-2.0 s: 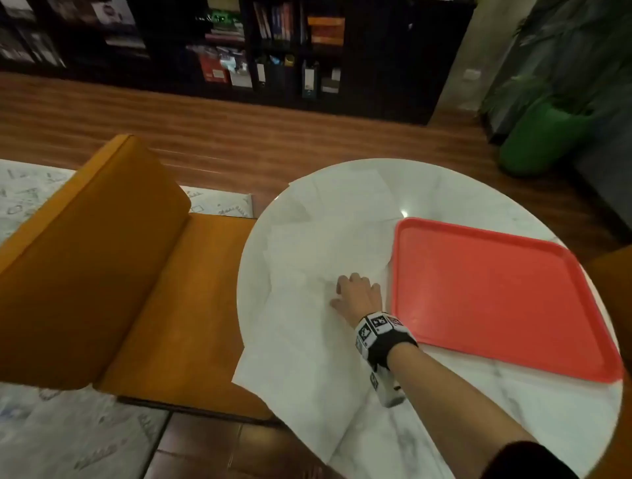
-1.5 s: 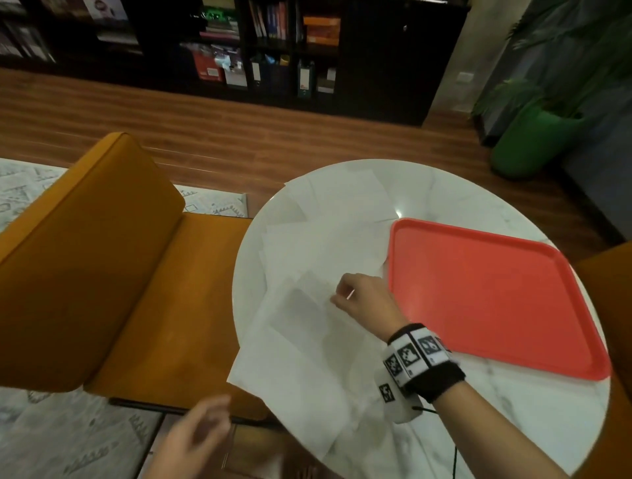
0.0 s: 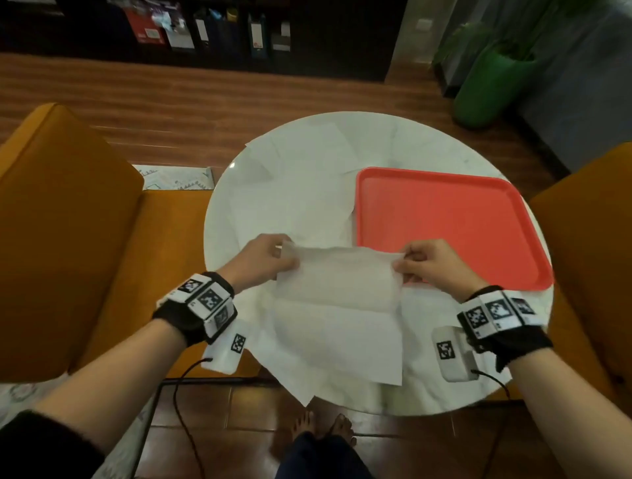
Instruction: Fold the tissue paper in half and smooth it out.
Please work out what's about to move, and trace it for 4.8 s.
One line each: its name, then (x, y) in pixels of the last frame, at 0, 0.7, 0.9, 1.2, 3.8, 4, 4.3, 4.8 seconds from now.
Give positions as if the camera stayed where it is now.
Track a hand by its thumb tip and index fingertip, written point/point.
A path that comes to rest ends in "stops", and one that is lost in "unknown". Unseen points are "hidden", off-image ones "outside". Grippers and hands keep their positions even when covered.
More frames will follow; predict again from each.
white tissue paper: (341, 308) (344, 325) (341, 326) (339, 325) (463, 320) stops
white tissue paper: (293, 331) (293, 331) (293, 331) (293, 331) (293, 331) (294, 324) (294, 316) (300, 321)
left hand: (296, 261)/(297, 260) (279, 328)/(303, 326) (303, 313)/(313, 303) (326, 335)/(313, 307) unknown
right hand: (397, 266)/(400, 269) (412, 339)/(393, 335) (400, 316)/(382, 296) (314, 331)/(318, 302) unknown

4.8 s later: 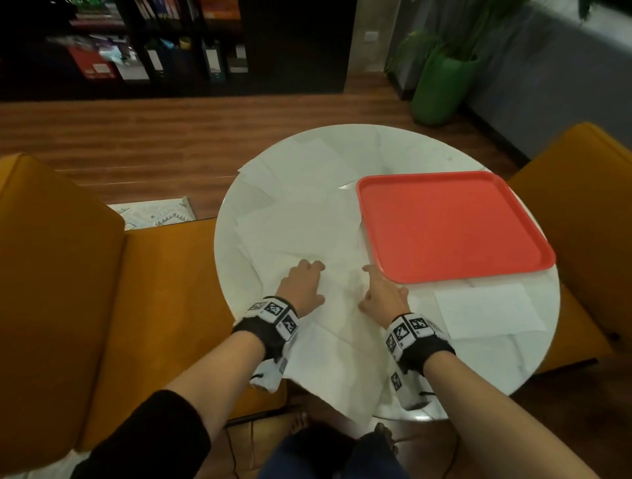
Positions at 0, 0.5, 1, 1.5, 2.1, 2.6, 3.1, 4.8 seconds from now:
white tissue paper: (336, 341) (354, 303) (337, 310) (333, 322) (334, 320) (337, 333) (335, 333) hidden
left hand: (323, 298)/(322, 268) (331, 277)/(331, 273) (301, 267)/(303, 270) (292, 336)/(295, 336) (319, 338)/(307, 296) stops
right hand: (366, 303)/(364, 270) (407, 286)/(409, 282) (379, 273)/(377, 268) (378, 339)/(374, 340) (302, 328)/(304, 297) (368, 327)/(365, 303) (370, 315)/(371, 303) unknown

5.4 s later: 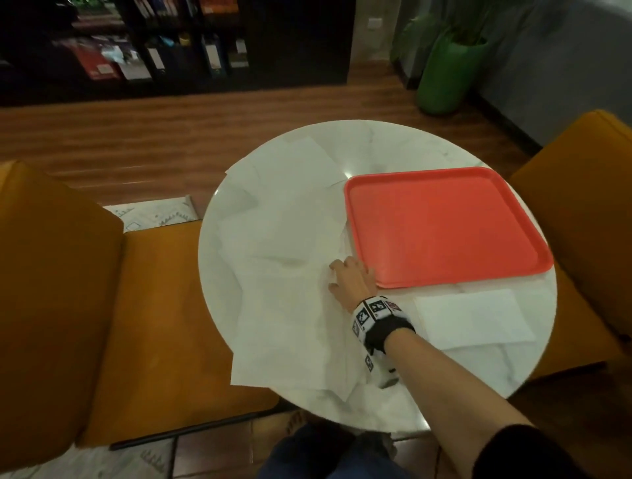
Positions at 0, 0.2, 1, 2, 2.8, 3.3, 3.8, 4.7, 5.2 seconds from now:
white tissue paper: hidden hidden (317, 305) (316, 340) (307, 352) (313, 349) (326, 334) (405, 326) (460, 320)

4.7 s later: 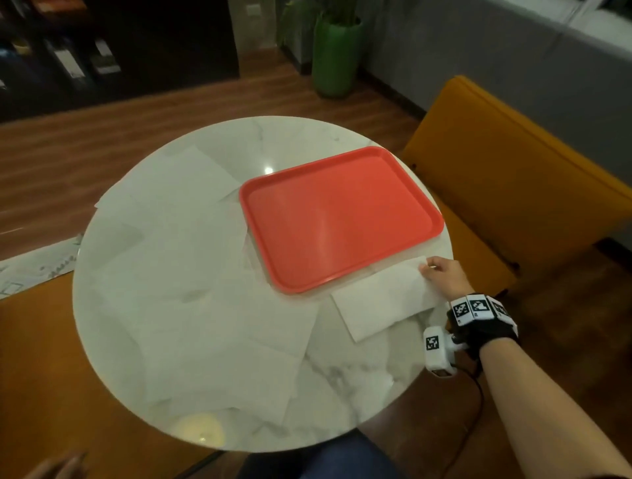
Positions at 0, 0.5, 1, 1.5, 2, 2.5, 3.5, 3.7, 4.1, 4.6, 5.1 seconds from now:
white tissue paper: (318, 335) (363, 316) stops
white tissue paper: (247, 341) (247, 341) (245, 346) (243, 353) (258, 375) (258, 381) (232, 331) (232, 363) (226, 355) (238, 375) (229, 375)

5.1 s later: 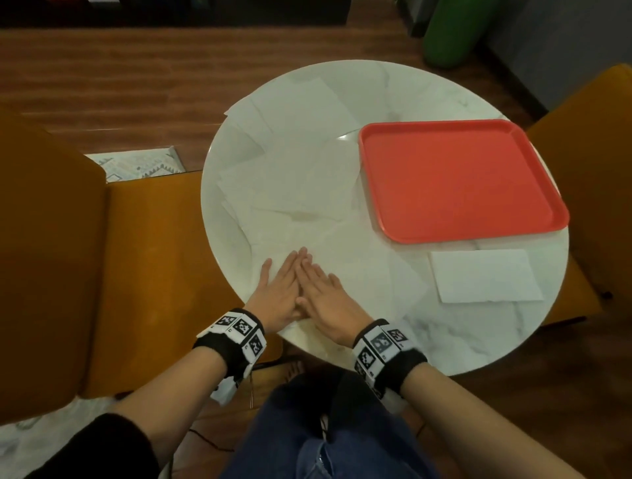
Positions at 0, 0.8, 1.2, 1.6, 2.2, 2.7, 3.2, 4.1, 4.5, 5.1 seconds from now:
white tissue paper: (336, 291) (336, 293) (366, 272) (435, 258) hidden hidden (487, 276) stops
white tissue paper: hidden hidden hidden hidden (352, 293) (352, 293) (350, 285) (337, 277) (337, 281) (338, 290)
left hand: (318, 308)/(309, 260) (324, 305)/(311, 254) (361, 263)/(353, 267) (355, 239)/(358, 239) unknown
right hand: (300, 297)/(300, 264) (368, 275)/(372, 257) (400, 256)/(401, 248) (498, 266)/(489, 264) unknown

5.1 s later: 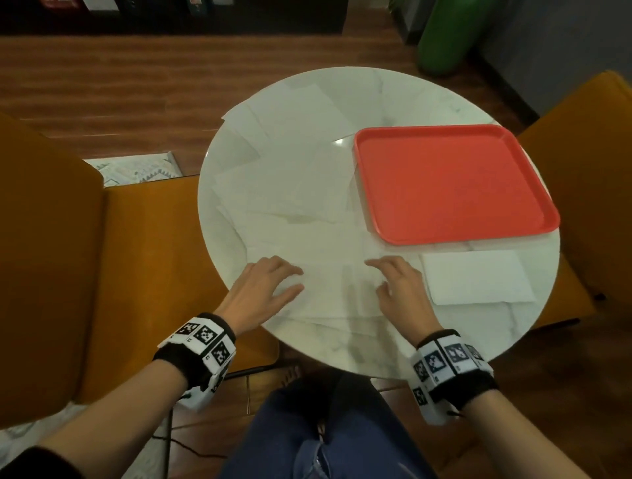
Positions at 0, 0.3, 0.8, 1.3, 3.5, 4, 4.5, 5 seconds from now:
white tissue paper: (334, 291) (335, 290) (333, 290) (339, 289) (490, 274) stops
white tissue paper: hidden hidden hidden hidden (303, 270) (321, 267) (331, 278) (318, 261)
left hand: (303, 287)/(304, 272) (309, 300)/(302, 259) (319, 301)/(299, 256) (330, 281)/(326, 241) unknown
right hand: (383, 288)/(365, 262) (292, 290)/(298, 260) (370, 279)/(374, 258) (369, 268)/(368, 263) unknown

